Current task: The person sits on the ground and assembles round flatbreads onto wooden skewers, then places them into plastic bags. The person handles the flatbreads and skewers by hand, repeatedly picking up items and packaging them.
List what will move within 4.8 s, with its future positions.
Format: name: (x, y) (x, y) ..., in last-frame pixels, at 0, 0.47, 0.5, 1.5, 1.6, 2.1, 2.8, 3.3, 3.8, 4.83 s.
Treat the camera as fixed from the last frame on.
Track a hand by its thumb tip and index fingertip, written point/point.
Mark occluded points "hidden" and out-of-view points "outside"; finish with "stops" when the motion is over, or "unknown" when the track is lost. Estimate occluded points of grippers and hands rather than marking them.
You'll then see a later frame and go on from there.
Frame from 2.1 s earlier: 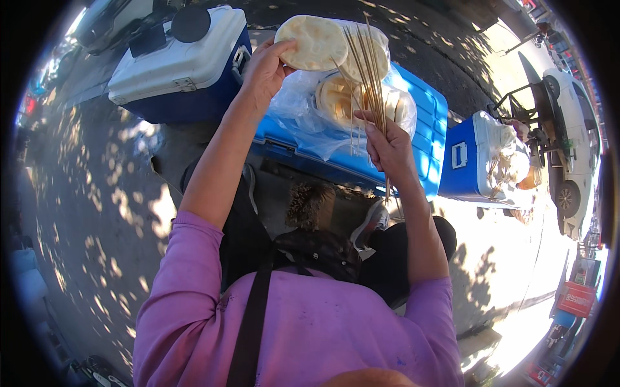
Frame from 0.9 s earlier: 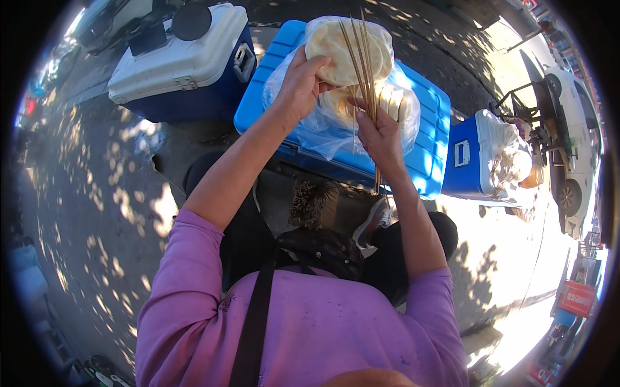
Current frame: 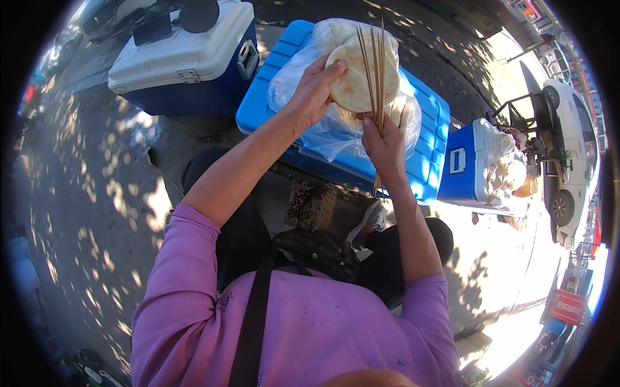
bunch of wooden skewers: (377, 102) (382, 113) (382, 113) (393, 120) (393, 120) (392, 114) (385, 103) (397, 102) (387, 94) (374, 104)
round pale flatbread: (362, 76) (324, 43) (321, 41) (313, 36) (316, 37) (335, 53) (356, 78) (374, 64) stops
left hand: (345, 63)/(348, 56) (314, 36)/(307, 28) (311, 36)/(304, 28) (301, 32)/(296, 24) (303, 33)/(299, 25) (324, 47)/(317, 34) (350, 68)/(343, 55) (339, 75)/(335, 73) (344, 97)/(333, 83) (293, 36)/(291, 32)
right hand: (366, 120)/(358, 120) (375, 133)/(364, 130) (376, 134)/(366, 130) (382, 142)/(385, 139) (383, 142)/(385, 140) (379, 133)/(379, 125) (373, 113)/(372, 115) (388, 101)/(383, 103) (386, 104)/(390, 107) (364, 124)/(356, 115)

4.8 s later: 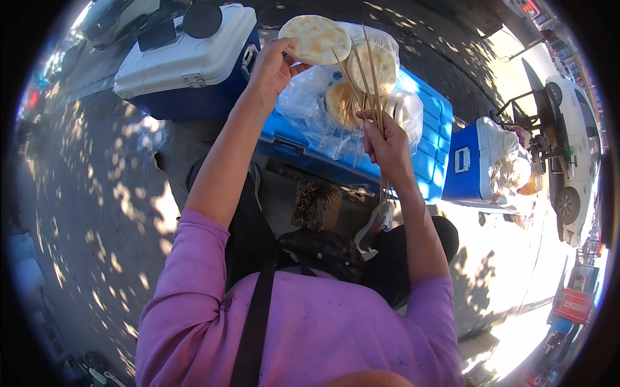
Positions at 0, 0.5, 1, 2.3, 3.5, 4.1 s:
bunch of wooden skewers: (376, 104) (365, 111) (368, 106) (373, 111) (378, 103) (382, 104)
round browned flatbread: (314, 40) (318, 37) (330, 54) (312, 42) (342, 64) (353, 71)
left hand: (296, 40)/(294, 36) (308, 44)/(301, 34) (313, 45)/(315, 40) (301, 34)/(294, 28) (336, 56)/(330, 45) (348, 66)/(340, 53)
right hand: (367, 124)/(359, 116) (359, 134)/(353, 123) (361, 122)/(355, 114) (371, 133)/(365, 129) (369, 116)/(368, 116) (371, 111)/(368, 111)

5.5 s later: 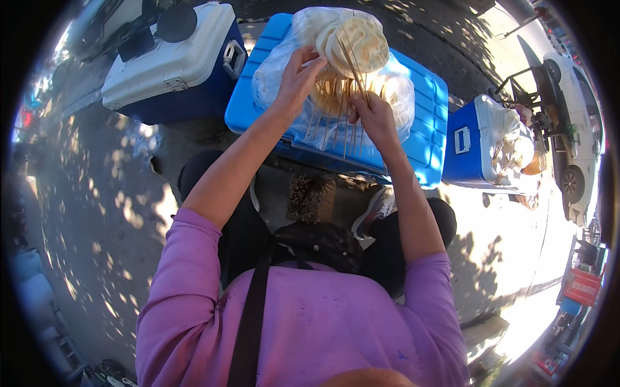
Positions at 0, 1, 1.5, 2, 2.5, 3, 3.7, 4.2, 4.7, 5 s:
bunch of wooden skewers: (360, 87) (431, 115) (433, 124) (434, 131) (438, 173) stops
bunch of skewered flatbreads: (352, 49) (346, 45) (339, 47) (344, 54) (377, 97) (386, 94) (378, 49) (429, 85) (404, 92) (448, 102)
empty translucent plastic bag: (269, 82) (269, 82) (269, 82) (269, 82) (269, 82) (283, 80) (291, 131) (317, 160) (319, 170) (287, 174)
left hand: (324, 56)/(313, 45) (327, 51)/(324, 48) (314, 54)/(323, 58) (320, 61)/(334, 66) (357, 105)/(366, 102) (273, 95)/(273, 87) (248, 108)/(247, 108) (248, 121)/(248, 115) (298, 163)/(296, 137) (245, 147)/(262, 134)
right hand: (354, 96)/(352, 106) (427, 120)/(431, 117) (434, 128)/(435, 127) (435, 116)/(437, 116) (355, 168)/(355, 153) (365, 171)/(362, 169) (336, 137)/(342, 133) (376, 146)/(375, 148) (355, 161)/(344, 161) (379, 157)/(368, 158)

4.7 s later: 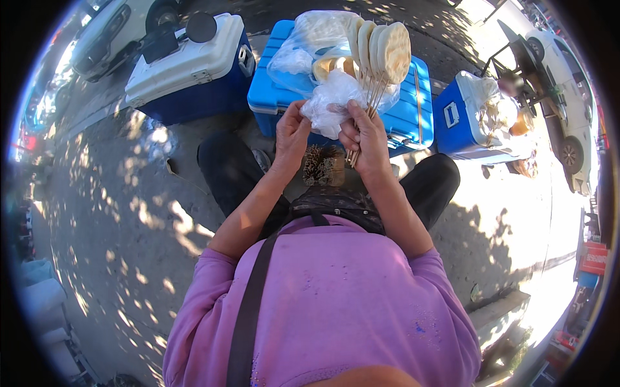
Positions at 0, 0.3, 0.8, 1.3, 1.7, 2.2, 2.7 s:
bunch of skewered flatbreads: (381, 51) (413, 54) (376, 65) (412, 75) (407, 85) (420, 88) (464, 107)
empty translucent plastic bag: (332, 104) (308, 113) (305, 109) (323, 142) (382, 154) (413, 157) (362, 135)
left hand: (314, 116)/(311, 98) (270, 110)/(283, 102) (280, 109)/(286, 96) (273, 127)/(272, 120) (345, 163)/(331, 124) (353, 180)/(355, 169) (284, 124)/(292, 118)
right hand: (356, 101)/(349, 104) (373, 98)/(366, 102) (350, 133)/(357, 136) (381, 142)/(384, 141) (371, 146)/(373, 143) (368, 143)/(369, 144) (407, 147)/(407, 151)

